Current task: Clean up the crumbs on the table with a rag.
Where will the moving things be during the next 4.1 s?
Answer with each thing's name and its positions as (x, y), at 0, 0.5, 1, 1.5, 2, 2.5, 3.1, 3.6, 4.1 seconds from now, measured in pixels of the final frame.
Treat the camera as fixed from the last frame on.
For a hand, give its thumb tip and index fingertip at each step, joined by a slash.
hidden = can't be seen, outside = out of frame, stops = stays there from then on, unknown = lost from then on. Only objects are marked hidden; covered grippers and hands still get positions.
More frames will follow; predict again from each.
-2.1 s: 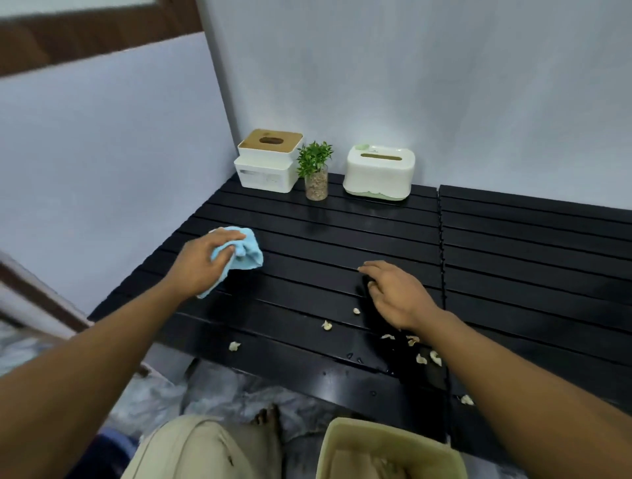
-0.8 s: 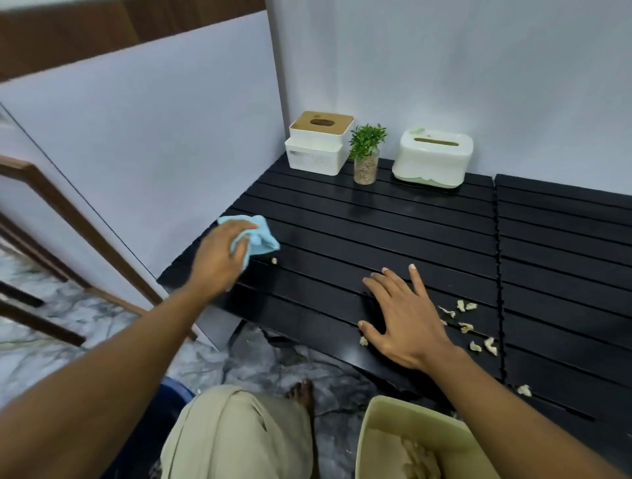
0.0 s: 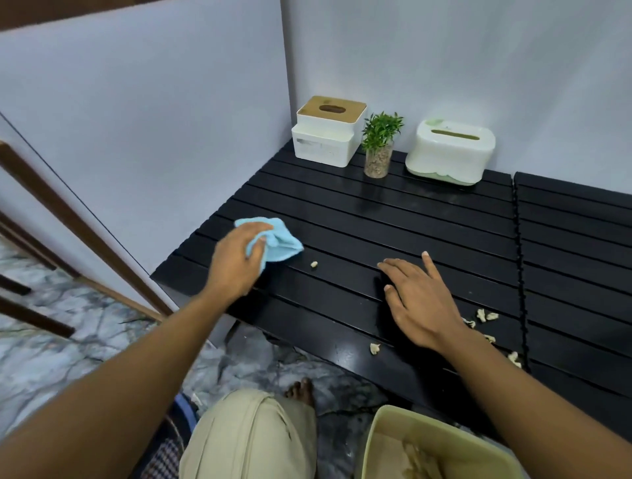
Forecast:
light blue rag: (273, 242) (311, 247) (388, 266) (439, 306) (404, 285) (475, 282) (516, 271) (506, 279) (523, 290)
pile of beige crumbs: (488, 331) (488, 331) (488, 331) (486, 338) (493, 347) stops
left hand: (261, 238)/(271, 229) (310, 260)/(315, 253) (380, 253)/(393, 248) (446, 324)/(450, 315) (408, 295)/(413, 292) (465, 277)/(473, 270) (493, 232)/(501, 222) (436, 280)/(439, 262) (436, 282)/(439, 263)
right hand: (391, 282)/(378, 261) (424, 281)/(411, 258) (544, 339)/(536, 309) (551, 342)/(538, 312) (556, 343)/(542, 311) (568, 344)/(547, 309) (530, 275)/(528, 232) (510, 283)/(523, 267) (524, 310)/(511, 277)

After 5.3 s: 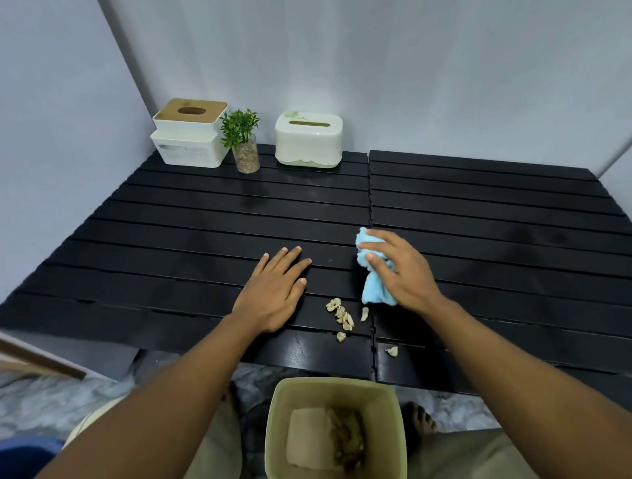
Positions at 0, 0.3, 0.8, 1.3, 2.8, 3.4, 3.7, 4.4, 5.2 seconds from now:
light blue rag: (374, 269) (337, 294) (403, 270) (419, 282) (393, 309) (378, 319) (376, 273) (332, 300) (337, 361)
pile of beige crumbs: (344, 316) (341, 329) (313, 439) stops
left hand: (303, 277)/(309, 255) (299, 276)/(308, 256) (297, 276)/(308, 256) (297, 277)/(308, 255) (300, 279)/(307, 255) (300, 278)/(307, 255) (291, 279)/(298, 259) (272, 283)/(281, 262) (273, 282)/(281, 262)
right hand: (369, 252)/(358, 244) (324, 294)/(315, 288) (395, 254)/(387, 249) (413, 320)/(399, 264) (383, 327)/(376, 309) (367, 338)/(361, 315) (364, 281)/(362, 260) (324, 313)/(316, 291) (327, 376)/(318, 350)

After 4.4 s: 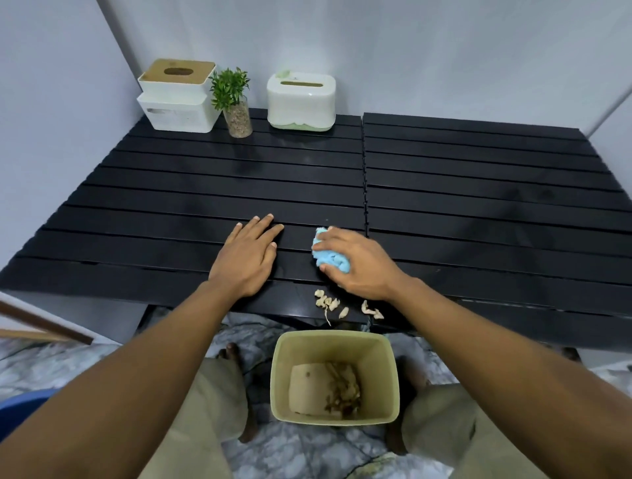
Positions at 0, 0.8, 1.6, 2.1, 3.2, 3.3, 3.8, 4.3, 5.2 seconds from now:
light blue rag: (330, 254) (336, 307) (323, 282) (360, 263) (264, 282) (300, 273) (393, 265) (500, 263) outside
left hand: (271, 241)/(278, 222) (272, 240)/(279, 222) (272, 241)/(279, 222) (271, 240)/(279, 221) (223, 257)/(234, 241) (244, 262)/(257, 246) (370, 238)/(364, 260) (466, 234)/(473, 212) outside
right hand: (322, 266)/(314, 247) (327, 319)/(317, 297) (311, 295)/(303, 273) (348, 275)/(346, 255) (260, 277)/(253, 262) (295, 262)/(290, 248) (392, 244)/(395, 248) (501, 238)/(498, 237) outside

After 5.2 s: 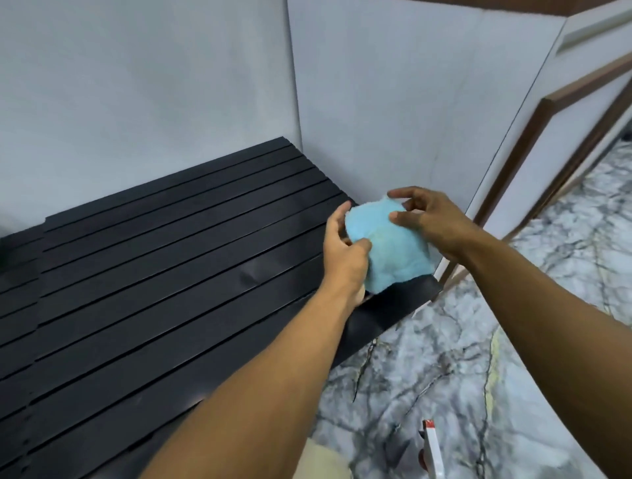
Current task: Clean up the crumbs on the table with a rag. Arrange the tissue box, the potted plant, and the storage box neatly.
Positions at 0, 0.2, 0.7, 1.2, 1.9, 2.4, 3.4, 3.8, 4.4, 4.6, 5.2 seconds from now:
light blue rag: (388, 244) (381, 268) (386, 237) (387, 275) (383, 285) hidden hidden hidden hidden hidden hidden
white tissue box with green trim: outside outside outside outside outside outside outside (97, 188) (141, 179) (144, 180) (165, 172)
left hand: (364, 249)/(352, 205) (351, 259)/(337, 231) (377, 239)/(355, 226) (372, 284)/(358, 257) (273, 280)/(270, 251) outside outside (38, 217)/outside (88, 212)/(53, 171) (91, 213)/(40, 168) outside
right hand: (390, 214)/(387, 194) (384, 253)/(381, 220) (391, 225)/(388, 195) (384, 261)/(384, 243) (317, 261)/(312, 240) outside outside (85, 215)/(83, 156) (134, 201)/(128, 149) (136, 202)/(132, 148) outside

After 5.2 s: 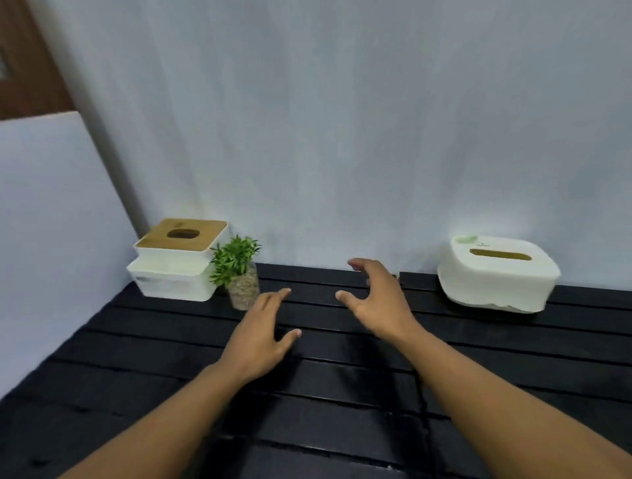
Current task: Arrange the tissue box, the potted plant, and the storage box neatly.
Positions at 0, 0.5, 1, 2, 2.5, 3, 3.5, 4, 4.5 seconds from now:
small potted plant: (239, 274) (241, 271) (288, 275) (425, 293) (436, 293) stops
white storage box with wooden lid: (180, 260) (180, 260) (180, 260) (180, 260) (180, 260) (184, 260) (209, 263) (331, 272) (341, 270)
left hand: (302, 327)/(290, 285) (212, 362)/(207, 322) (273, 352)/(263, 312) (394, 367)/(374, 323) (201, 351)/(184, 312) (150, 296)/(109, 253) (172, 294)/(159, 258) (294, 305)/(288, 268) (310, 300)/(302, 267)
right hand: (337, 292)/(348, 260) (220, 300)/(247, 266) (268, 299)/(294, 269) (410, 326)/(466, 287) (235, 322)/(267, 279) (174, 293)/(208, 238) (203, 298)/(235, 242) (339, 310)/(370, 257) (355, 305)/(384, 256)

